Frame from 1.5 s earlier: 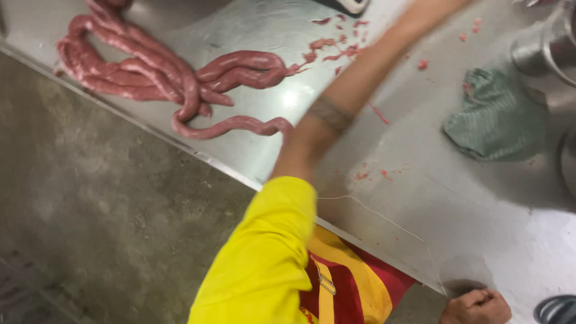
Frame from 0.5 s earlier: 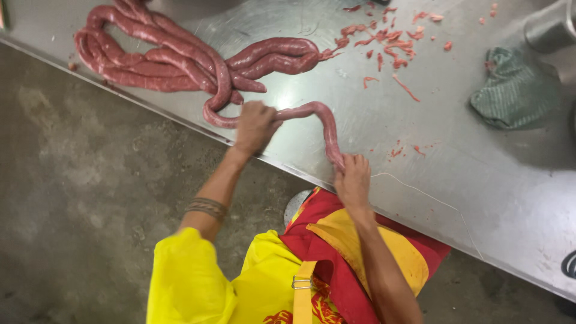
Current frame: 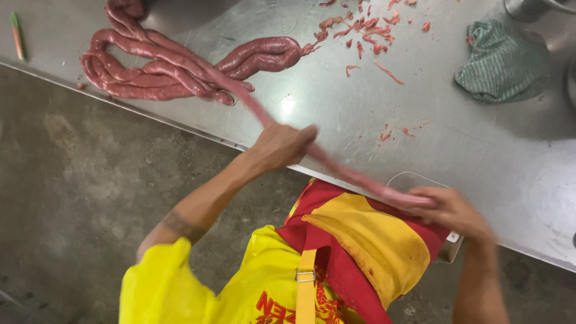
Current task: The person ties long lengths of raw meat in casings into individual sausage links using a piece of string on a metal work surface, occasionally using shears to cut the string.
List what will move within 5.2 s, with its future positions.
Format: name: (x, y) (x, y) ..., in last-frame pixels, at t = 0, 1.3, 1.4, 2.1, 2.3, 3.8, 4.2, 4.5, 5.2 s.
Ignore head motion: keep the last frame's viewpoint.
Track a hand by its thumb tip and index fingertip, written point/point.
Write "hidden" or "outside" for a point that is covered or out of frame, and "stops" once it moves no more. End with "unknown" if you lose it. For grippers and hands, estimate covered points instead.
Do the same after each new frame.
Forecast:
long raw sausage in casing: (252, 103) (363, 38) (358, 40) (329, 39) (331, 42) (270, 50) (263, 51) (308, 81) (347, 117)
length of thin white string: (409, 174) (405, 188) (404, 186) (403, 176) (391, 183) (425, 194) (413, 183) (424, 190) (437, 185)
left hand: (302, 142)/(304, 134) (419, 156)/(415, 155) (416, 155)/(412, 155) (370, 146)/(371, 149) (362, 150)/(373, 138) (215, 62)/(207, 61) (206, 20)/(186, 31) (255, 24)/(235, 25) (402, 159)/(416, 138)
right hand: (418, 213)/(408, 198) (421, 211)/(415, 206) (418, 210)/(412, 204) (454, 205)/(448, 203) (427, 207)/(420, 204) (350, 145)/(367, 129) (458, 154)/(461, 150) (548, 158)/(554, 154) (485, 202)/(497, 200)

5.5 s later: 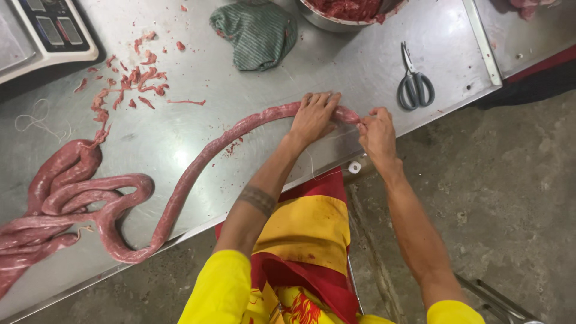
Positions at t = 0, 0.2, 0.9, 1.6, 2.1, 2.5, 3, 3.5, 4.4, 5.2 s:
long raw sausage in casing: (191, 174) (194, 167) (171, 203) (156, 244) (166, 234) (158, 242) (154, 247) (177, 232) (222, 178) (193, 206)
length of thin white string: (312, 157) (335, 137) (376, 175) (397, 159) (407, 152) (384, 128) (364, 106) (357, 127) (351, 127) (367, 130)
left hand: (332, 127)/(337, 95) (344, 126)/(350, 101) (350, 134)/(348, 132) (307, 157)/(303, 155) (272, 187)/(269, 181) (228, 208)/(225, 200) (224, 216)/(192, 193) (234, 182)/(228, 170) (324, 130)/(325, 113) (310, 126)/(309, 92)
right hand: (360, 124)/(360, 120) (352, 115)/(352, 114) (375, 137)/(381, 131) (420, 145)/(419, 136) (498, 125)/(494, 117) unknown

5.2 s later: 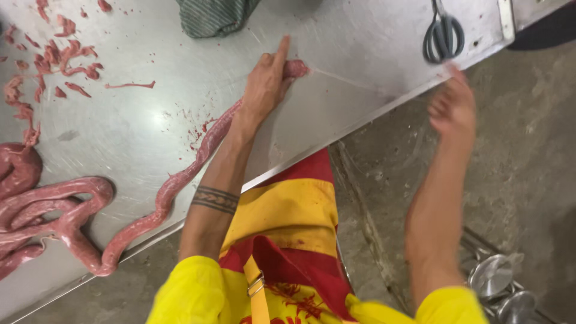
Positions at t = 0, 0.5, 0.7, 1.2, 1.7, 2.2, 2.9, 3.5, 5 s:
long raw sausage in casing: (165, 198) (163, 201) (163, 197) (166, 196) (169, 197) (160, 205) (161, 203) (160, 201) (153, 195)
length of thin white string: (360, 84) (325, 141) (339, 144) (332, 161) (378, 75) (334, 156) (335, 155) (283, 92) (310, 144)
left hand: (294, 83)/(289, 40) (289, 78)/(290, 64) (291, 85)/(304, 70) (285, 95)/(300, 87) (278, 94)/(302, 74) (281, 86)/(291, 80) (271, 80)/(280, 74) (270, 81)/(279, 72) (259, 79)/(253, 71)
right hand: (439, 97)/(450, 79) (363, 196)/(360, 169) (394, 204)/(387, 201) (382, 230)/(375, 225) (481, 76)/(506, 49) (408, 240)/(399, 238) (401, 155)/(414, 142) (268, 113)/(308, 63) (312, 171)/(313, 145)

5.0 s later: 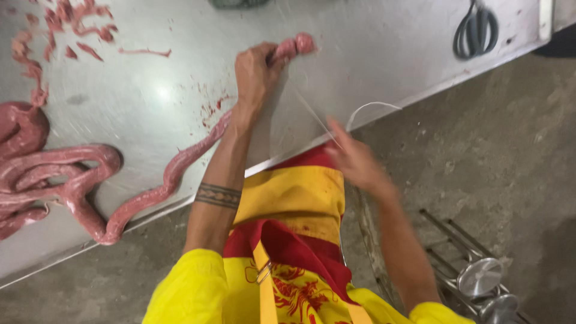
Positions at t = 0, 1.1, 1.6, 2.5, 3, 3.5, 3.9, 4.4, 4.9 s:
long raw sausage in casing: (172, 177) (178, 186) (172, 199) (176, 202) (177, 203) (175, 194) (175, 197) (176, 202) (172, 210)
length of thin white string: (333, 135) (316, 144) (333, 163) (332, 166) (360, 111) (323, 160) (314, 136) (342, 165) (368, 194)
left hand: (284, 66)/(279, 58) (276, 85)/(271, 74) (277, 105)/(287, 100) (263, 104)/(258, 89) (260, 134)/(264, 105) (255, 112)/(248, 101) (258, 129)/(270, 120) (254, 133)/(238, 110) (261, 151)/(271, 146)
right hand: (330, 163)/(334, 137) (349, 186)/(348, 167) (397, 241)/(395, 239) (387, 230)/(380, 220) (439, 125)/(444, 112) (376, 232)/(369, 215) (417, 225)/(429, 206) (264, 166)/(260, 145) (418, 236)/(410, 226)

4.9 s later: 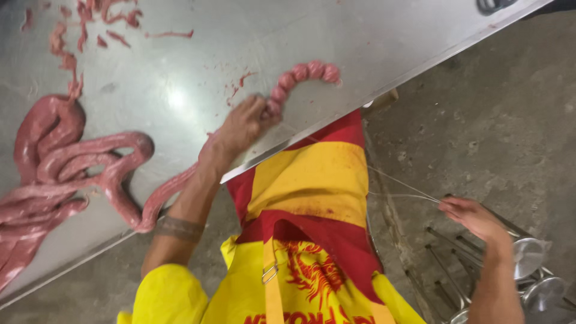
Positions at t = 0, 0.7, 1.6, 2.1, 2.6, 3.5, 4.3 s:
long raw sausage in casing: (183, 179) (189, 158) (187, 146) (188, 155) (183, 156) (180, 153) (190, 149)
length of thin white string: (378, 173) (329, 128) (329, 128) (366, 68) (365, 110) (289, 129) (336, 79)
left hand: (269, 121)/(280, 115) (274, 64)/(273, 65) (279, 68)/(276, 72) (276, 78)/(275, 78) (272, 69)/(270, 73) (282, 74)/(266, 53) (271, 57)/(273, 62)
right hand: (430, 212)/(422, 203) (382, 136)/(387, 126) (418, 155)/(425, 131) (439, 37)/(439, 26) (472, 186)/(462, 180) (323, 196)/(313, 148) (346, 45)/(348, 39)

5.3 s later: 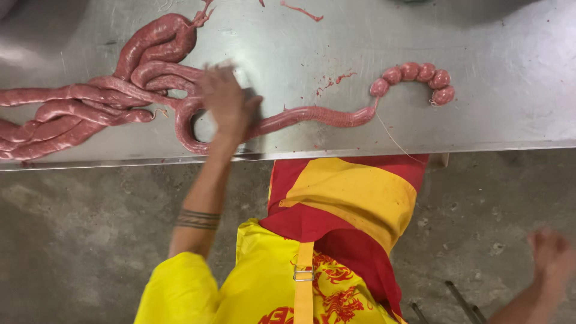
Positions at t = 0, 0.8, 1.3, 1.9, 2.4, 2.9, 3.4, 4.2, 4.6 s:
long raw sausage in casing: (256, 129) (228, 124) (264, 117) (274, 90) (256, 106) (264, 113) (260, 114) (259, 115) (258, 124)
length of thin white string: (394, 141) (394, 141) (402, 117) (408, 96) (406, 143) (462, 92) (395, 148) (448, 98) (427, 106)
left hand: (259, 97)/(230, 66) (208, 138)/(196, 134) (276, 125)/(259, 99) (293, 98)/(283, 76) (376, 58)/(388, 57) (372, 59)/(391, 16) (370, 47)/(374, 36) (353, 74)/(367, 32) (353, 58)/(350, 45)
right hand: (548, 229)/(541, 234) (464, 59)/(467, 45) (349, 85)/(351, 58) (393, 119)/(414, 116) (441, 243)/(433, 227) (530, 92)/(542, 85) (430, 259)/(424, 236) (509, 106)/(521, 98) (339, 138)/(368, 93)

